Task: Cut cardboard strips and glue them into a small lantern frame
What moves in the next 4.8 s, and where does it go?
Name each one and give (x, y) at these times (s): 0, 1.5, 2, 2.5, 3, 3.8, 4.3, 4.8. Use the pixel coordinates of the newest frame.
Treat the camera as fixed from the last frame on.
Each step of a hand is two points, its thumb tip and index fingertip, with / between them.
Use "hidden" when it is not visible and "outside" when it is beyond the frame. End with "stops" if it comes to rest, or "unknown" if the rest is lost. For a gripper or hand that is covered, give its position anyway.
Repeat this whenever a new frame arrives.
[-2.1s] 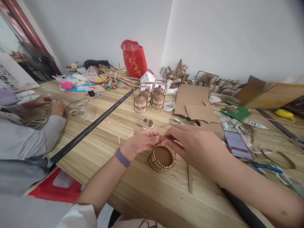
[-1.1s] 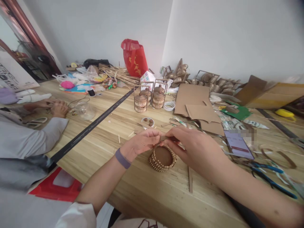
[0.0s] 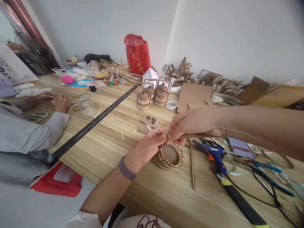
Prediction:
folded cardboard strip: (172, 136) (170, 134) (175, 134) (187, 139) (191, 140) (192, 139) (191, 133) (185, 138)
left hand: (168, 135)/(165, 139) (167, 131)/(163, 143) (161, 126)/(155, 133) (183, 130)/(175, 138) (188, 136)/(180, 144) (188, 134)/(184, 141) (198, 134)/(192, 136) (187, 142)/(186, 142)
right hand: (169, 138)/(177, 146) (171, 133)/(174, 131) (188, 137)/(191, 146) (194, 143)/(191, 150) (197, 139)/(193, 146) (199, 136)/(192, 142) (198, 138)/(190, 142) (189, 150)/(197, 160)

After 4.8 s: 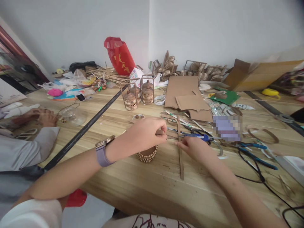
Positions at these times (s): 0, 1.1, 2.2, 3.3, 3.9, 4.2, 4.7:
round woven lantern base: (147, 154) (147, 154) (147, 154) (143, 147) (145, 145) (144, 145) (141, 143)
long straight cardboard strip: (181, 149) (174, 113) (172, 117) (163, 114) (169, 111) (168, 111) (163, 107)
folded cardboard strip: (161, 132) (159, 137) (155, 133) (143, 124) (147, 123) (147, 122) (138, 123)
left hand: (163, 135)/(162, 135) (160, 142)/(161, 143) (154, 138)/(158, 137) (149, 159)/(125, 132) (150, 158)/(137, 130) (150, 156)/(135, 130) (162, 138)/(159, 124)
right hand: (174, 142)/(183, 150) (160, 151)/(160, 153) (158, 149)/(158, 152) (154, 150)/(155, 151) (153, 151)/(155, 154) (153, 151)/(155, 155) (155, 150)/(155, 155)

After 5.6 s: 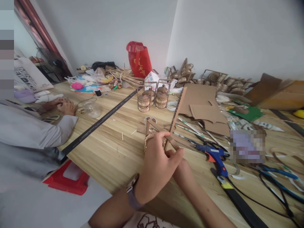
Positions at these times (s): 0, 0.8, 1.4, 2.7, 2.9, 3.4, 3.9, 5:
long straight cardboard strip: (175, 118) (176, 121) (190, 117) (176, 107) (192, 97) (186, 124) (188, 123) (187, 119)
folded cardboard strip: (156, 126) (156, 126) (154, 125) (150, 127) (150, 128) (150, 127) (149, 129) (153, 130)
left hand: (179, 149)/(169, 134) (168, 143)/(169, 132) (167, 144)/(168, 130) (155, 145)/(160, 137) (154, 146)/(159, 137) (158, 148)/(160, 140) (157, 152)/(160, 143) (156, 150)/(155, 140)
right hand: (167, 158)/(164, 159) (166, 156)/(165, 159) (170, 150)/(168, 153) (171, 132)/(166, 135) (168, 144)/(164, 145) (160, 154)/(156, 153) (161, 154)/(159, 153) (160, 153)/(156, 152)

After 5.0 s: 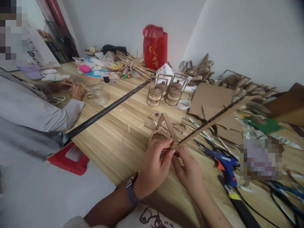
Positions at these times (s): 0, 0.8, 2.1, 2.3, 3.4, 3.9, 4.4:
long straight cardboard strip: (211, 122) (200, 120) (201, 121) (201, 121) (191, 119) (190, 118) (191, 120)
left hand: (171, 150)/(172, 140) (170, 148)/(171, 138) (170, 149)/(171, 139) (170, 149)/(172, 139) (170, 147)/(165, 134) (169, 146)/(164, 136) (168, 147)/(163, 140)

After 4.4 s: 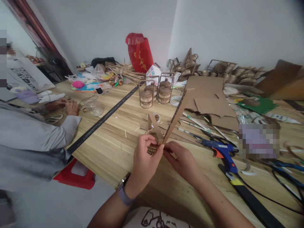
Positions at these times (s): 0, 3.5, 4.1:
round woven lantern base: (153, 141) (187, 138) (186, 143)
long straight cardboard strip: (177, 116) (229, 135) (247, 122)
folded cardboard strip: (156, 126) (201, 132) (204, 132)
left hand: (160, 145)/(153, 140) (184, 148)/(181, 134) (182, 154)/(183, 142)
right hand: (164, 150)/(160, 150) (191, 157)/(186, 155) (194, 153)/(192, 154)

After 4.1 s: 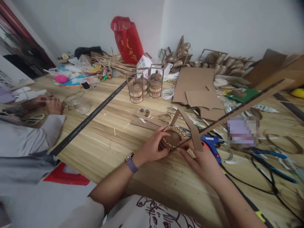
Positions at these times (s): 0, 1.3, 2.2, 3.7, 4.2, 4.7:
long straight cardboard strip: (230, 115) (220, 115) (221, 115) (220, 116) (221, 116) (215, 113)
folded cardboard strip: (191, 126) (194, 125) (195, 125) (193, 120) stops
left hand: (169, 149)/(170, 137) (173, 149)/(173, 137) (169, 148)/(172, 135) (173, 148)/(175, 147) stops

